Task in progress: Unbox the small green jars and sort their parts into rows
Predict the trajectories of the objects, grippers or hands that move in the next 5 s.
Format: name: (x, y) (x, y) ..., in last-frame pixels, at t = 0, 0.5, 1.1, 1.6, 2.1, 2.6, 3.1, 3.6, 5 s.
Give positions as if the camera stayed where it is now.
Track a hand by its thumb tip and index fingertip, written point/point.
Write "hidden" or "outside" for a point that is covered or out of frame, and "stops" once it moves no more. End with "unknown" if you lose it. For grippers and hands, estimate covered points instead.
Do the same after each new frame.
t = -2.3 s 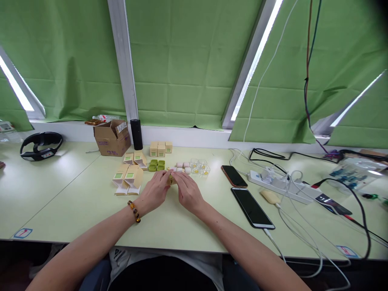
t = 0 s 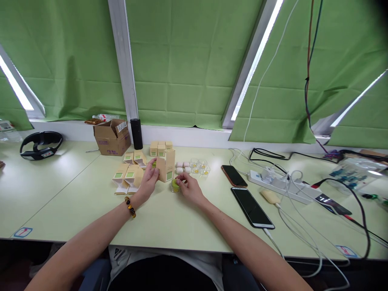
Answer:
small tan carton with green label: (164, 167) (171, 174) (179, 170) (178, 170) (176, 170) (174, 171) (175, 171) (177, 171) (172, 177)
left hand: (159, 168)/(158, 158) (163, 170)/(166, 165) (171, 180)/(170, 167) (172, 181)/(170, 167) (171, 179)/(170, 167) (172, 184)/(169, 168) (174, 184)/(171, 170) (172, 180)/(171, 173) (168, 180)/(167, 180)
right hand: (177, 179)/(177, 180) (178, 177)/(175, 174) (183, 171)/(180, 173) (180, 172)/(179, 173) (177, 177)/(178, 171) (176, 177)/(177, 173) (179, 174)/(179, 172) (180, 175)/(177, 173) (179, 182)/(179, 179)

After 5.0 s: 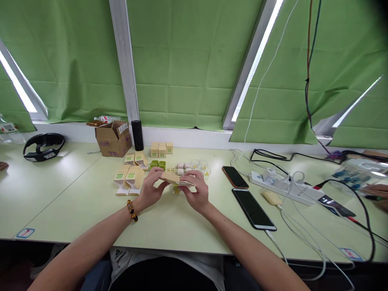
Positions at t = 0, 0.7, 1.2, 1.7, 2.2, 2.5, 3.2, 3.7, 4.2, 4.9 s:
small tan carton with green label: (173, 178) (176, 186) (172, 170) (165, 166) (177, 150) (193, 145) (194, 152) stops
green square jar lid: (177, 188) (177, 188) (177, 188) (177, 188) (177, 188) (177, 188) (177, 188) (177, 188) (174, 181) (172, 174)
clear plastic jar base: (177, 192) (177, 192) (177, 192) (177, 192) (177, 192) (177, 192) (177, 192) (177, 192) (175, 188) (173, 180)
left hand: (169, 181)/(168, 181) (163, 182)/(164, 182) (167, 177)/(164, 177) (162, 171)/(156, 168) (162, 169)/(163, 169) (164, 172)/(167, 175) (165, 174)/(167, 177) (165, 176)/(166, 176) (165, 181)/(165, 173) (173, 184)/(170, 171)
right hand: (180, 183)/(180, 180) (186, 179)/(186, 172) (182, 177)/(183, 181) (178, 181)/(179, 176) (191, 160)/(190, 161) (201, 152)/(201, 152) (201, 154)/(201, 160) (197, 159)/(195, 156) (173, 189)/(176, 179) (179, 178)/(174, 174)

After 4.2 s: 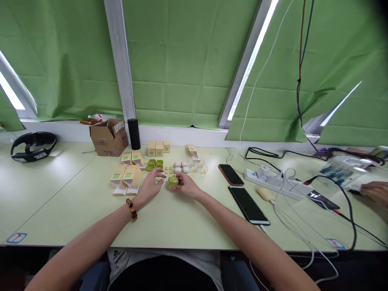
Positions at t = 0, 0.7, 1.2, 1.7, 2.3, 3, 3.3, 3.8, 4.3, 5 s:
green square jar lid: (173, 180) (171, 173) (172, 174) (171, 176) (172, 176) (167, 179) (160, 174) stops
clear plastic jar base: (173, 187) (171, 179) (172, 181) (176, 177) (177, 178) (172, 180) (174, 181) (178, 173) (206, 174) (205, 178)
left hand: (163, 180)/(163, 172) (171, 183)/(168, 170) (171, 184)/(169, 168) (163, 175)/(166, 170) (166, 178)/(169, 174) (165, 174)/(164, 177) (160, 167)/(157, 172) stops
right hand: (171, 188)/(174, 178) (178, 177)/(172, 173) (176, 178)/(175, 172) (175, 183)/(176, 174) (179, 176)/(177, 172) (168, 185)/(173, 172) (171, 182)/(175, 172) (178, 174)/(179, 174) (213, 176)/(208, 174) (213, 180)/(209, 177)

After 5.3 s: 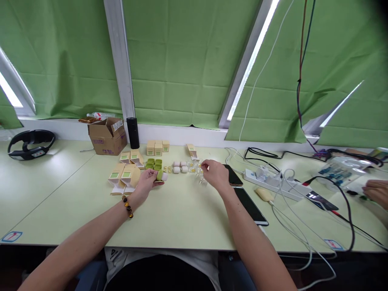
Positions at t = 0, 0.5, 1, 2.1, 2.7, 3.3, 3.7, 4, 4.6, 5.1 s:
green square jar lid: (159, 175) (158, 174) (168, 170) (170, 174) (171, 176) (170, 175) (169, 174) (169, 173) (169, 173) (175, 168)
white inner jar cup: (165, 176) (165, 174) (173, 172) (165, 174) (167, 177) (167, 178) (167, 177) (165, 175) (163, 173) (151, 164)
left hand: (160, 170)/(157, 174) (161, 170)/(157, 173) (162, 173)/(158, 167) (162, 178)/(168, 169) (166, 182)/(172, 171) (164, 181)/(172, 173) (163, 180)/(171, 175) (163, 179)/(168, 171) (162, 175)/(165, 169) (153, 164)/(154, 160)
right hand: (204, 168)/(201, 167) (160, 180)/(166, 171) (168, 177)/(173, 169) (169, 179)/(169, 168) (169, 177)/(166, 171) (170, 176)/(164, 170) (170, 174)/(164, 170) (167, 178)/(165, 169) (165, 178)/(165, 168) (174, 171)/(176, 164)

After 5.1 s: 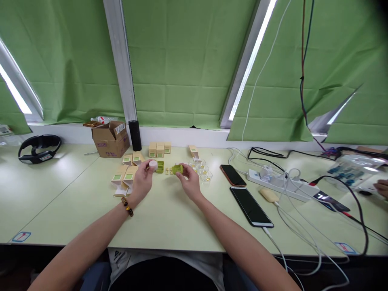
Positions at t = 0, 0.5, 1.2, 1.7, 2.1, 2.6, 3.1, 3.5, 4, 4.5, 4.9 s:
green square jar lid: (177, 169) (170, 180) (163, 191) (166, 189) stops
white inner jar cup: (153, 166) (152, 165) (170, 168) (166, 169) (165, 171) (180, 167) (187, 175) (186, 175) (187, 175) (187, 174) hidden
left hand: (155, 166)/(156, 162) (150, 164)/(154, 163) (171, 171)/(173, 164) (168, 171)/(169, 166) (166, 174)/(166, 168) (165, 173)/(166, 166) (160, 174)/(163, 174) (161, 175)/(164, 174) (160, 175)/(164, 175) (158, 189)/(174, 181) (157, 191)/(174, 187)
right hand: (176, 173)/(178, 166) (169, 182)/(169, 176) (169, 198)/(162, 187) (171, 195)/(168, 186) (171, 184)/(171, 173) (183, 171)/(180, 164) (191, 178)/(187, 173) (191, 178)/(187, 174) (191, 179)/(187, 172) (192, 179)/(188, 169) (180, 179)/(176, 166)

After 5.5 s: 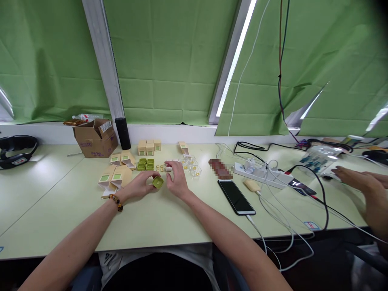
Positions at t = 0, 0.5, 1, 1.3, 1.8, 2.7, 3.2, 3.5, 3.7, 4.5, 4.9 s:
green square jar lid: (158, 183) (157, 170) (158, 171) (159, 171) (161, 170) (159, 172) (159, 173) (159, 173) (159, 171) (158, 172) (156, 173)
left hand: (156, 187)/(160, 177) (156, 176)/(157, 165) (154, 168)/(162, 174) (156, 171)/(162, 178) (155, 175)/(157, 167) (154, 173)/(156, 173) (156, 174)/(155, 176) (156, 174)/(154, 176) (157, 174)/(155, 174) (157, 177)/(159, 164) (157, 178)/(157, 167)
right hand: (169, 175)/(165, 164) (165, 177)/(163, 166) (161, 176)/(161, 166) (160, 178)/(161, 167) (160, 175)/(160, 164) (157, 179)/(159, 167) (157, 180)/(156, 166) (157, 179)/(156, 166) (158, 178)/(158, 164) (161, 178)/(161, 163) (162, 176)/(158, 173)

